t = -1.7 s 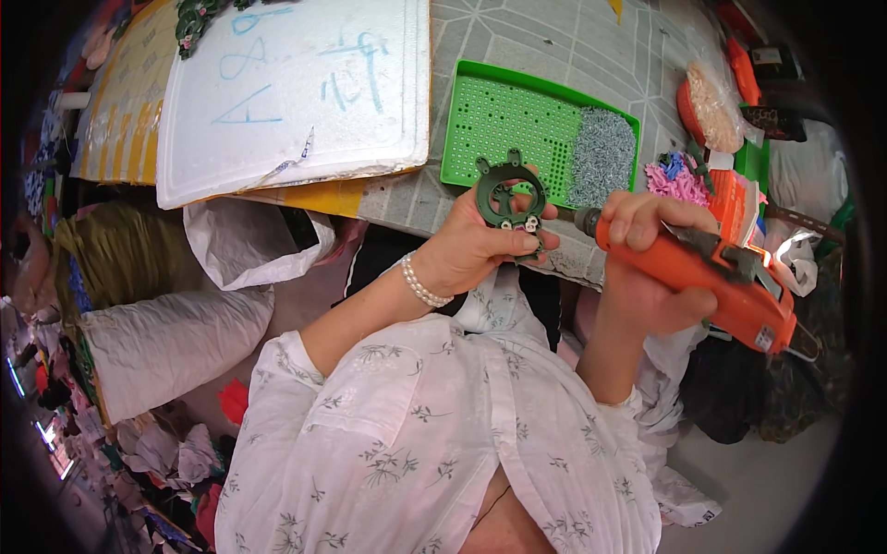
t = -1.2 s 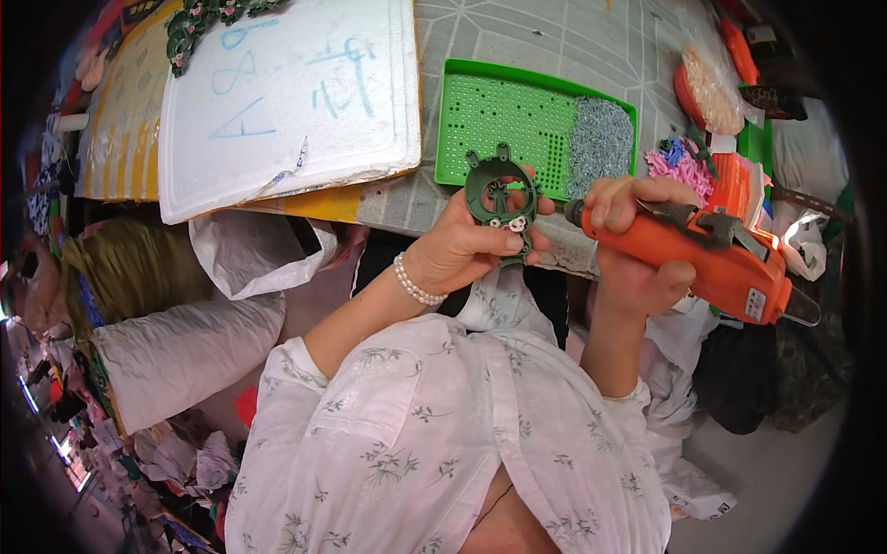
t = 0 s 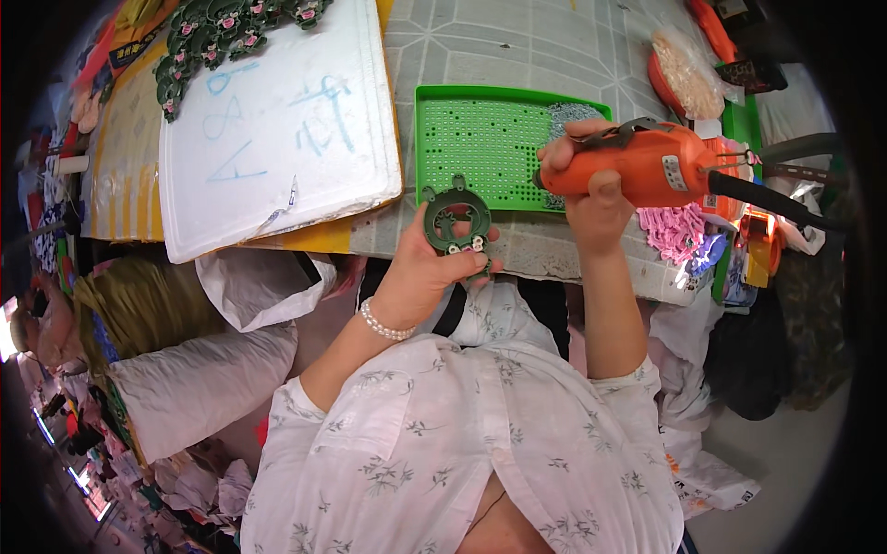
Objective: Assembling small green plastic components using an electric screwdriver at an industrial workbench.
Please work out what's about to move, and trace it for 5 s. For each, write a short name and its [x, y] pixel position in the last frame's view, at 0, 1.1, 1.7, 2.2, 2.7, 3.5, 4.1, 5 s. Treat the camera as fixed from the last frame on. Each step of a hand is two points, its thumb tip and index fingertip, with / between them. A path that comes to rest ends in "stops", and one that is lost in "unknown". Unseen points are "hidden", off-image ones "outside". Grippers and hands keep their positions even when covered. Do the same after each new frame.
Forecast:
orange electric screwdriver: [631, 166] [614, 166] [672, 292] [620, 321] [594, 332] [664, 287] [665, 219] [669, 205]
green ring-shaped plastic toy part: [457, 223] [477, 226] [490, 214] [493, 219] [487, 220] [240, 280] hidden hidden
left hand: [482, 259]/[472, 216] [494, 262]/[485, 211] [509, 254]/[496, 205] [515, 262]/[494, 208] [512, 255]/[487, 211] [267, 277]/[251, 263] [319, 242]/[318, 239] [298, 230]/[295, 228]
right hand: [612, 184]/[573, 126] [613, 193]/[566, 130] [724, 398]/[656, 221] [671, 409]/[585, 254] [570, 329]/[554, 276] [708, 349]/[631, 212] [726, 271]/[639, 149] [725, 252]/[643, 147]

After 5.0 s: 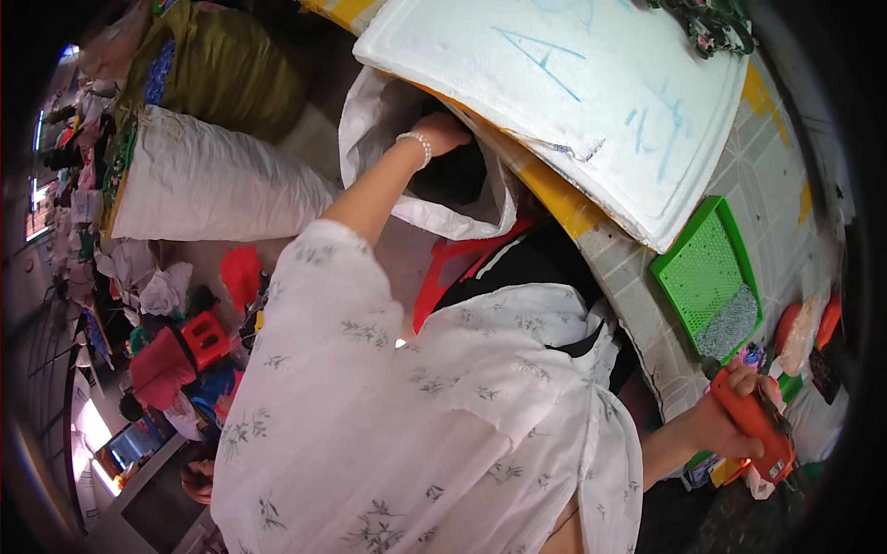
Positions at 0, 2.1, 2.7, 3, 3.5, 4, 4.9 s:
orange electric screwdriver: [753, 422] [783, 313] [779, 328] [770, 347] [765, 359] [768, 400] [769, 355]
green ring-shaped plastic toy part: hidden [761, 192] [739, 290] [721, 312] [709, 329] [668, 296] [667, 314]
left hand: [471, 139]/[462, 133] [749, 197]/[749, 192] [727, 337]/[751, 311] [728, 278]/[727, 279] [702, 336]/[711, 321] [665, 318]/[674, 297] [655, 343]/[670, 317]
right hand: [751, 467]/[769, 385] [759, 292]/[776, 290] [755, 308]/[767, 305] [744, 327]/[758, 319] [736, 339]/[754, 327] [761, 412]/[764, 350] [771, 356]/[766, 312]

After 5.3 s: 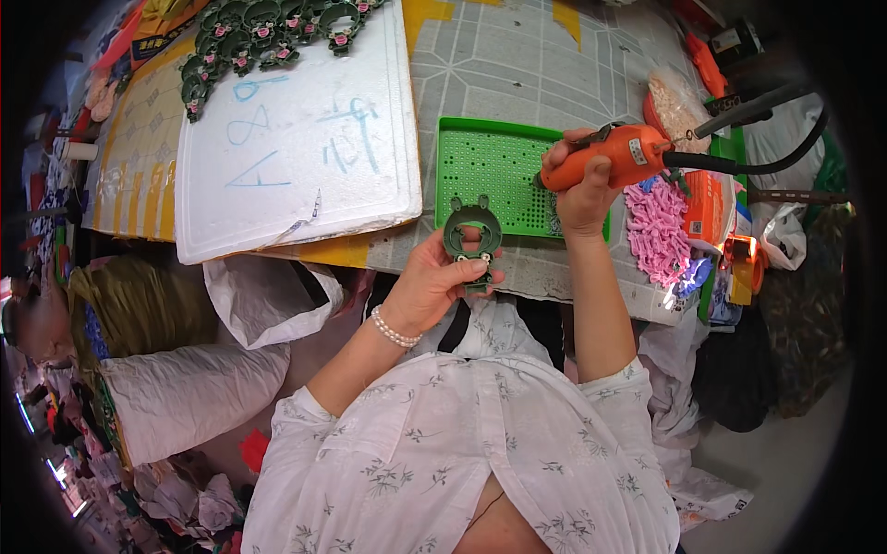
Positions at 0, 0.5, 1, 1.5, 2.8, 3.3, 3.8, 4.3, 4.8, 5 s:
orange electric screwdriver: [610, 158] [608, 157] [608, 156] [610, 156] [625, 280] [613, 275] [616, 281] [613, 286] [609, 316] [622, 315]
left hand: [483, 264]/[481, 235] [484, 272]/[483, 233] [485, 274]/[482, 232] [485, 268]/[480, 229] [493, 263]/[481, 226] [496, 266]/[487, 226] [500, 271]/[490, 229] [503, 274]/[495, 231] stops
right hand: [601, 158]/[575, 136] [597, 155]/[574, 136] [593, 151]/[573, 135] [598, 156]/[575, 133] [645, 344]/[573, 220] [634, 331]/[566, 215] [637, 332]/[566, 221] [629, 338]/[565, 225] [612, 380]/[563, 256] [642, 371]/[578, 263]

